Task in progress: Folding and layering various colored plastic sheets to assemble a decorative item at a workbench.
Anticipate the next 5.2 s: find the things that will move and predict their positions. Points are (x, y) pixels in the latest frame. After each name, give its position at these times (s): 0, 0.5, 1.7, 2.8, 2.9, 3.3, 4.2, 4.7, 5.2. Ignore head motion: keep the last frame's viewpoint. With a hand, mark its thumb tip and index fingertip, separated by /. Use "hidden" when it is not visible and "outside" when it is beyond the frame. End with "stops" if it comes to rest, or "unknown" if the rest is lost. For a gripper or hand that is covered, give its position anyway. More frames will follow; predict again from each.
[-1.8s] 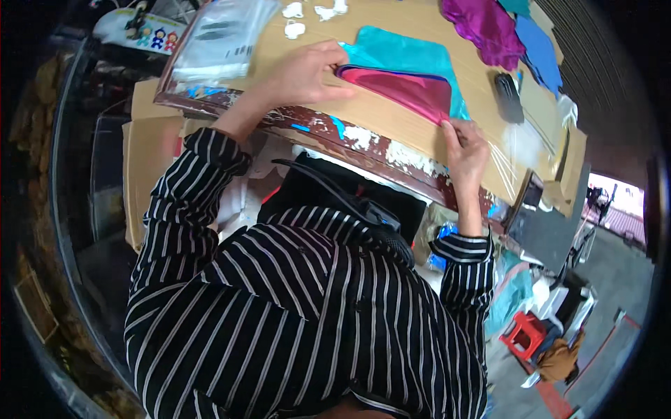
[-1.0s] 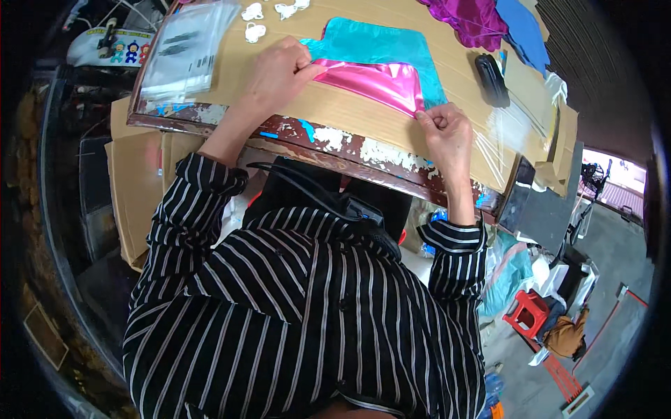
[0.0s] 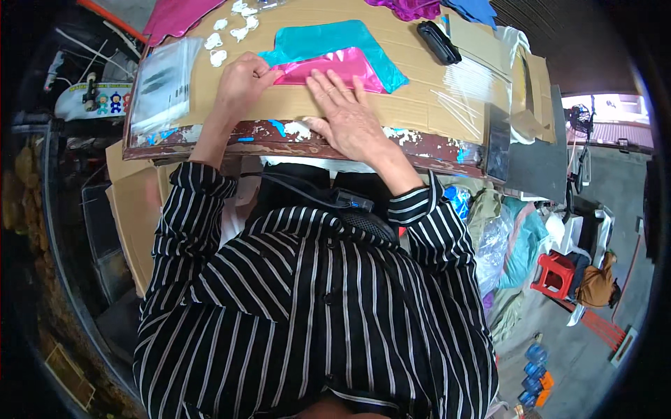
left hand: (276, 74)/(262, 77) (285, 68)/(281, 60) (332, 79)/(347, 64) (330, 81)/(341, 69) (329, 81)/(340, 69) (328, 78)/(338, 67) (315, 67)/(308, 52) (314, 87)/(315, 74) (320, 81)/(323, 71)
right hand: (305, 122)/(309, 76) (335, 118)/(340, 75) (353, 25)/(353, 17) (359, 36)/(360, 31) (354, 32)/(355, 26) (347, 64)/(343, 59) (355, 93)/(345, 79) (357, 92)/(343, 80) (362, 98)/(343, 83)

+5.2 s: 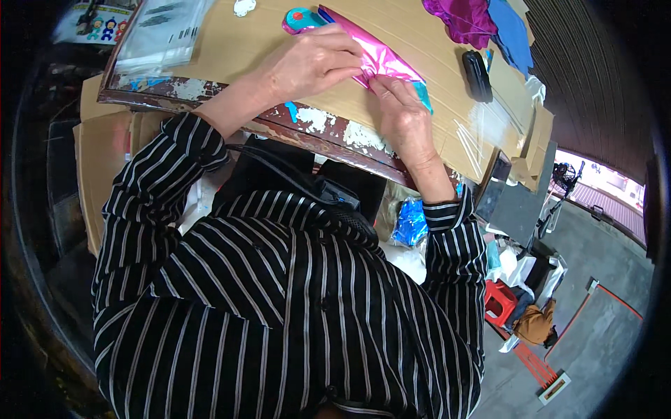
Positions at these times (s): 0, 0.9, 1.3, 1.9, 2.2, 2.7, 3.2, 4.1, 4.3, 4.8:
stack of pink, blue and teal foil balloon sheets: (365, 59) (377, 62) (364, 55) (359, 56) (359, 59) (359, 61) (371, 68) stops
left hand: (353, 71)/(360, 61) (355, 73)/(365, 66) (349, 73)/(358, 67) (318, 24)/(332, 11) (313, 18)/(326, 12) (315, 25)/(334, 17) (335, 57)/(336, 44) (370, 42)/(386, 23) stops
right hand: (387, 103)/(375, 81) (376, 90)/(407, 62) (377, 44)/(400, 29) (349, 54)/(361, 30) (345, 58)/(354, 33) (341, 56)/(350, 32) (352, 57)/(371, 37) (381, 79)/(377, 58) (381, 81)/(376, 58) (369, 83)/(374, 56)

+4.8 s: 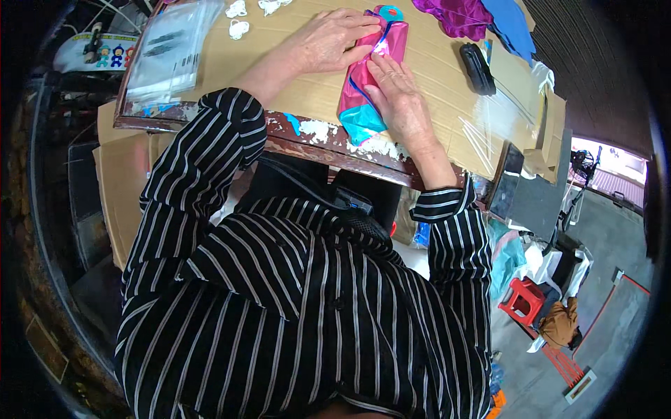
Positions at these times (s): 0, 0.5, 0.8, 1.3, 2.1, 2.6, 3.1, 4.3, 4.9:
left hand: (368, 48)/(378, 25) (359, 84)/(371, 66) (354, 101)/(359, 87) (360, 107)/(365, 92) (361, 106)/(361, 92) (357, 104)/(363, 90) (363, 51)/(377, 40) (349, 106)/(357, 93) (346, 103)/(364, 94)
right hand: (368, 88)/(369, 62) (361, 92)/(369, 62) (364, 95)/(369, 62) (377, 33)/(387, 5) (404, 4)/outside (392, 85)/(389, 58) (383, 86)/(379, 57) (384, 45)/(379, 23) (403, 89)/(387, 68)

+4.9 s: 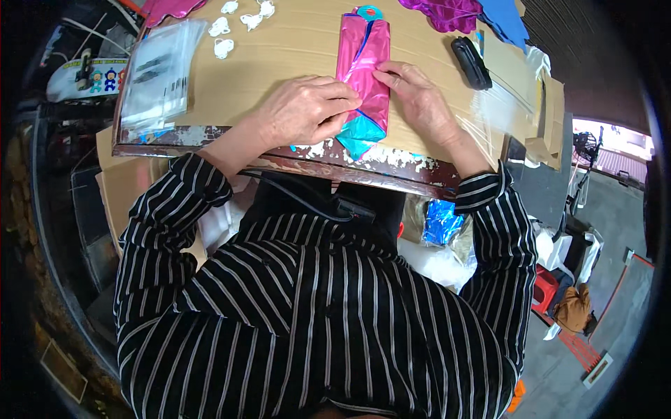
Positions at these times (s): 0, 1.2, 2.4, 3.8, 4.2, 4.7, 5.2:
stack of pink, blue and teal foil balloon sheets: (363, 80) (357, 77) (351, 100) (355, 62) (355, 62) stops
left hand: (339, 113)/(357, 102) (327, 90)/(342, 84) (321, 110)/(330, 103) (336, 85)/(324, 79) (330, 77)/(313, 72) (364, 65)/(354, 26) (350, 53)/(325, 30)
right hand: (397, 92)/(378, 73) (388, 91)/(368, 72) (377, 109)/(373, 96) (374, 98)/(382, 102) (374, 90)/(386, 100) (373, 90)/(381, 101) (369, 88)/(378, 97)

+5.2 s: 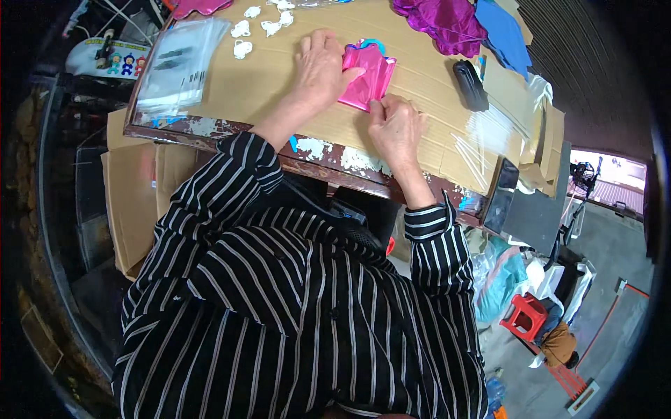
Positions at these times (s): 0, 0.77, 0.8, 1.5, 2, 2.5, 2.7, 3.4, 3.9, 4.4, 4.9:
stack of pink, blue and teal foil balloon sheets: (367, 76) (358, 74) (363, 74) (351, 108) (360, 129) (365, 134) (368, 136) (363, 122) (360, 126) (357, 130) (354, 128)
left hand: (359, 68)/(337, 44) (349, 56)/(358, 58) (351, 57)/(361, 58) (343, 111)/(350, 81) (349, 134)/(360, 105) (365, 142)/(373, 118) (372, 143)/(380, 119) (370, 118)/(372, 107) (367, 129)/(371, 113) (366, 134)/(369, 117) (361, 129)/(365, 112)
right hand: (372, 103)/(380, 112) (367, 107)/(377, 113) (371, 107)/(380, 112) (403, 139)/(404, 122) (402, 141)/(395, 128) (393, 138)/(406, 155) (390, 129)/(409, 152) (399, 135)/(399, 136) (394, 139)/(389, 131) (378, 136)/(382, 129) (401, 129)/(398, 114)

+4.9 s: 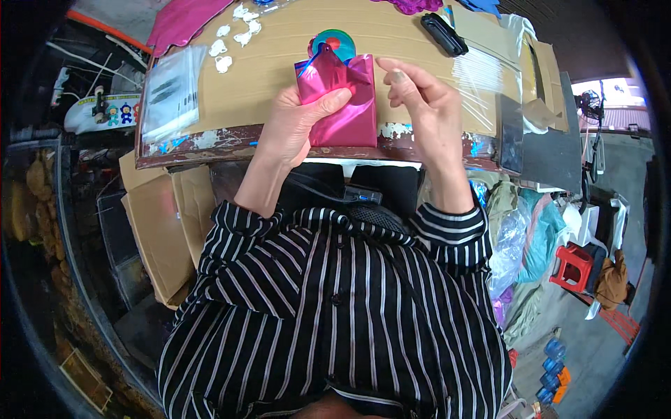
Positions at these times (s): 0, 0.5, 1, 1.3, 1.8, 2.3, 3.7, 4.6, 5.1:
stack of pink, blue and teal foil balloon sheets: (338, 96) (340, 103) (340, 101) (343, 99) (349, 98) (355, 105) (353, 102) stops
left hand: (343, 94)/(343, 80) (346, 100)/(347, 87) (350, 99)/(350, 88) (350, 94)/(350, 86) (321, 66)/(347, 77) (332, 81)/(337, 80) (334, 77)/(337, 72) (315, 96)/(335, 80) (347, 76)/(323, 65)
right hand: (379, 81)/(372, 70) (368, 82)/(365, 84) (368, 82)/(369, 85) (372, 84)/(371, 84) (380, 82)/(379, 84) (382, 89)/(381, 87) (375, 81)/(372, 75) (383, 117)/(369, 85) (377, 115)/(372, 87)

